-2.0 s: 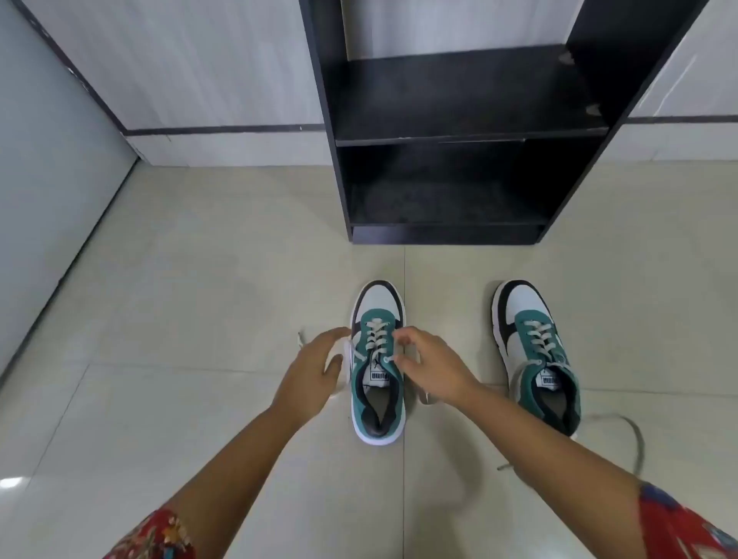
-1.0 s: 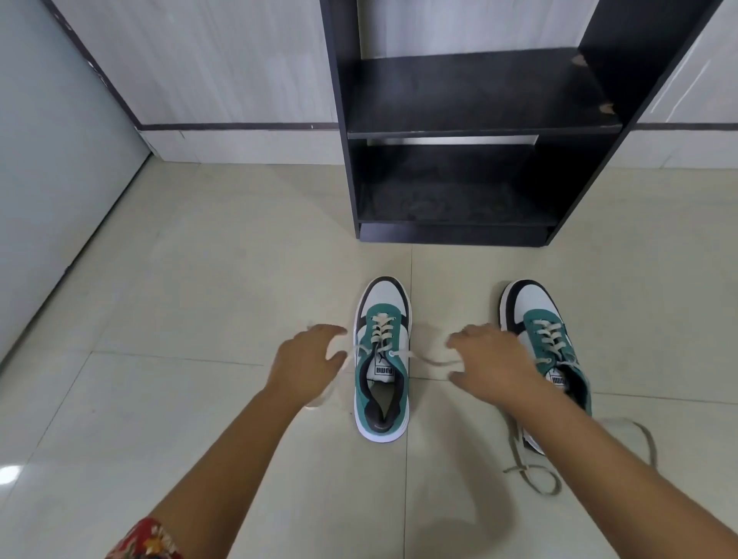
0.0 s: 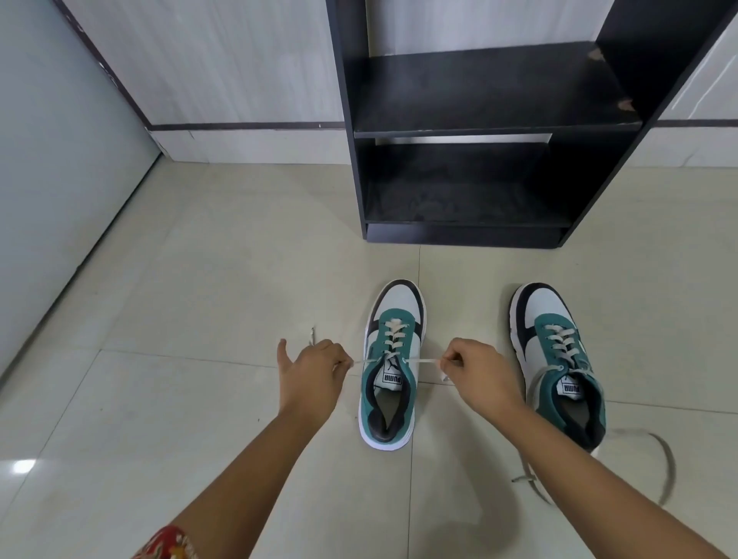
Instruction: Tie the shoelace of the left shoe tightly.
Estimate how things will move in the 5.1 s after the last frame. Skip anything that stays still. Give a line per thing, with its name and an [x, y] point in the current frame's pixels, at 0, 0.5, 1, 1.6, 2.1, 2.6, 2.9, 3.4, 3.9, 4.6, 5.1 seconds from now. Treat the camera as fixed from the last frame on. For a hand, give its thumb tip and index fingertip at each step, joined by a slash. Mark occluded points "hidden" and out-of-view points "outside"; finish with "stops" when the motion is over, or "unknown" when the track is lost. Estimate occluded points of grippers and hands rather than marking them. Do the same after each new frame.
left hand: [346, 355]/[349, 363] [374, 347]/[379, 347] [366, 348]/[376, 354] [390, 345]/[404, 351] [379, 309]/[380, 329] [384, 356]/[402, 310] [400, 349]/[410, 336] [386, 352]/[386, 348] [377, 339]/[378, 348] [384, 336]/[386, 349] [359, 344]/[368, 348]
right hand: [444, 358]/[447, 368] [412, 358]/[404, 355] [409, 349]/[416, 355] [403, 342]/[393, 351] [392, 327]/[390, 358] [397, 332]/[383, 341] [399, 334]/[393, 337] [418, 321]/[406, 322] [388, 366]/[392, 365] [430, 366]/[423, 351] [452, 365]/[456, 378]

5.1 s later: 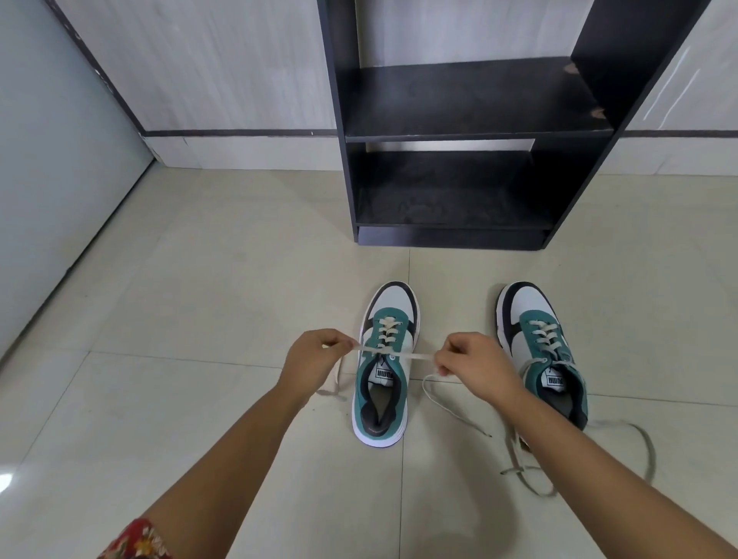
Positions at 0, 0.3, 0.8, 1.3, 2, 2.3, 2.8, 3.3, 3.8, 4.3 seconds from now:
left hand: [350, 340]/[359, 344] [357, 355]/[363, 343] [362, 346]/[360, 354] [357, 349]/[354, 358] [358, 324]/[370, 346] [366, 332]/[385, 332] [379, 348]/[387, 329] [380, 344]/[388, 341] [382, 349]/[371, 347] [377, 363]/[377, 355]
right hand: [440, 358]/[445, 371] [408, 368]/[406, 359] [407, 355]/[410, 358] [414, 366]/[415, 374] [407, 331]/[391, 347] [401, 335]/[391, 339] [395, 344]/[404, 333] [384, 353]/[385, 348] [401, 333]/[402, 340] [393, 340]/[391, 346]

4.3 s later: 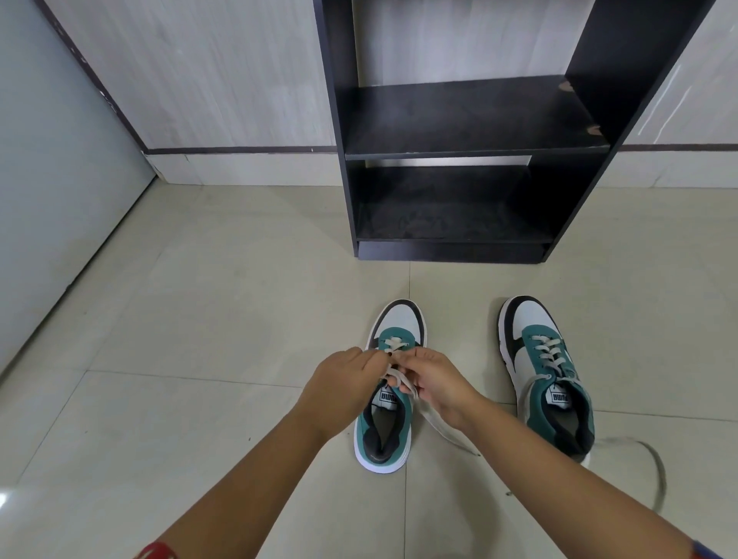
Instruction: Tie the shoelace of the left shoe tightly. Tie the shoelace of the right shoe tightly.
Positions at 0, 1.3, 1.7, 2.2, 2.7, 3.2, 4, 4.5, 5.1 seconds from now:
teal, white and black sneaker: [548, 380] [548, 380] [548, 380] [548, 380] [548, 380] [548, 380] [552, 385] [531, 399] [519, 406]
left hand: [378, 381]/[378, 373] [374, 364]/[376, 374] [353, 344]/[358, 358] [338, 361]/[342, 369] [323, 374]/[324, 376] [354, 376]/[347, 374] [424, 434]/[432, 400] [485, 407]/[491, 384] [505, 363]/[510, 359]
right hand: [395, 357]/[393, 363] [412, 391]/[413, 392] [417, 392]/[408, 393] [431, 371]/[445, 389] [443, 387]/[458, 397] [457, 399]/[442, 406] [556, 418]/[543, 403] [541, 436]/[559, 407] [533, 425]/[548, 406]

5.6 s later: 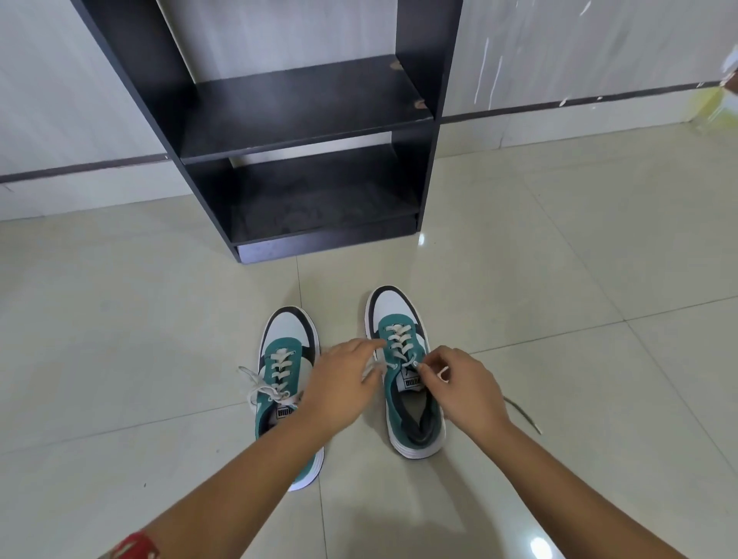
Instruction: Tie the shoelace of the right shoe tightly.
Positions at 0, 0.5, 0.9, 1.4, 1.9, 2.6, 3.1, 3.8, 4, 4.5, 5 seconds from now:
left hand: [382, 363]/[386, 339] [377, 356]/[377, 360] [359, 364]/[359, 372] [360, 368]/[363, 371] [389, 360]/[392, 355] [382, 324]/[395, 340] [387, 329]/[402, 346] [392, 365]/[386, 360] [383, 342]/[383, 334] [388, 360]/[385, 360] [384, 340]/[386, 346]
right hand: [421, 363]/[424, 364] [438, 352]/[435, 360] [452, 366]/[446, 373] [444, 372]/[441, 382] [423, 367]/[424, 369] [403, 359]/[406, 344] [393, 343]/[391, 356] [389, 339]/[392, 355] [397, 326]/[395, 341] [408, 329]/[409, 343] [390, 365]/[394, 371]

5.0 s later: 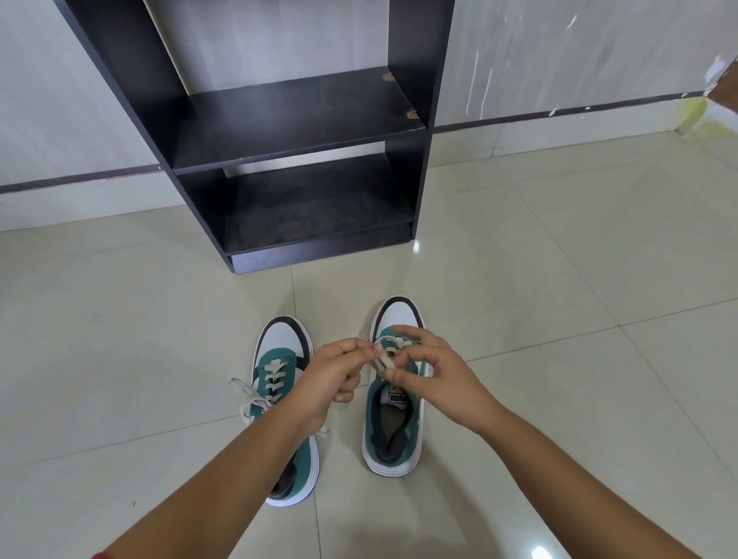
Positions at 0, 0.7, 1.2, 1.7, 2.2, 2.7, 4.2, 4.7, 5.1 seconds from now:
left hand: [379, 348]/[381, 354] [386, 347]/[386, 358] [337, 380]/[328, 386] [373, 370]/[372, 372] [363, 371]/[362, 374] [353, 364]/[363, 382] [390, 358]/[386, 363] [379, 378]/[390, 370] [395, 366]/[373, 365]
right hand: [385, 373]/[389, 379] [387, 361]/[392, 363] [451, 389]/[459, 401] [410, 380]/[417, 388] [427, 388]/[431, 392] [422, 376]/[424, 391] [402, 355]/[403, 361] [397, 364]/[392, 372] [406, 347]/[407, 373]

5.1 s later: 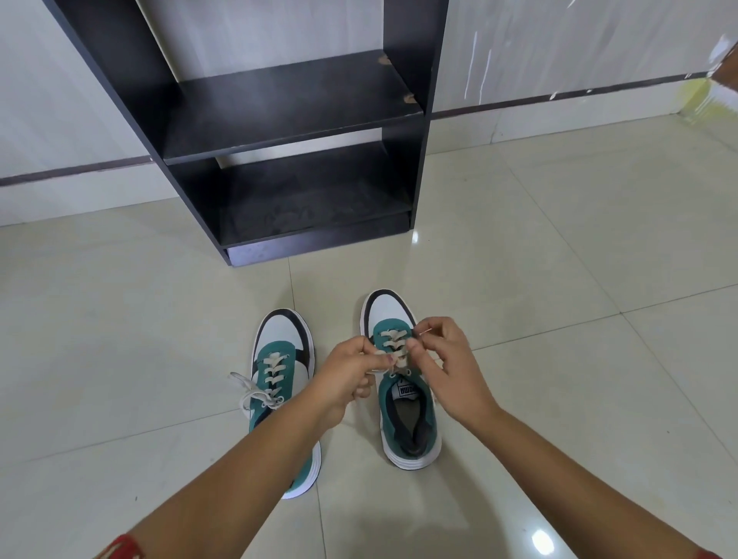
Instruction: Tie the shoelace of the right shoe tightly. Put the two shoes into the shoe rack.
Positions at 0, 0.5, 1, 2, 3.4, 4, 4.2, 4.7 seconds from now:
teal, white and black sneaker: [280, 399] [280, 399] [280, 399] [280, 399] [120, 63] outside outside outside
teal, white and black sneaker: [401, 378] [403, 378] [403, 378] [403, 377] [302, 23] outside outside outside
left hand: [396, 358]/[374, 357] [391, 356]/[373, 365] [355, 356]/[354, 361] [346, 376]/[319, 346] [57, 189]/outside outside outside outside
right hand: [407, 339]/[408, 364] [423, 364]/[413, 367] [444, 354]/[436, 355] [440, 361]/[452, 351] [357, 187]/[403, 149] outside outside outside

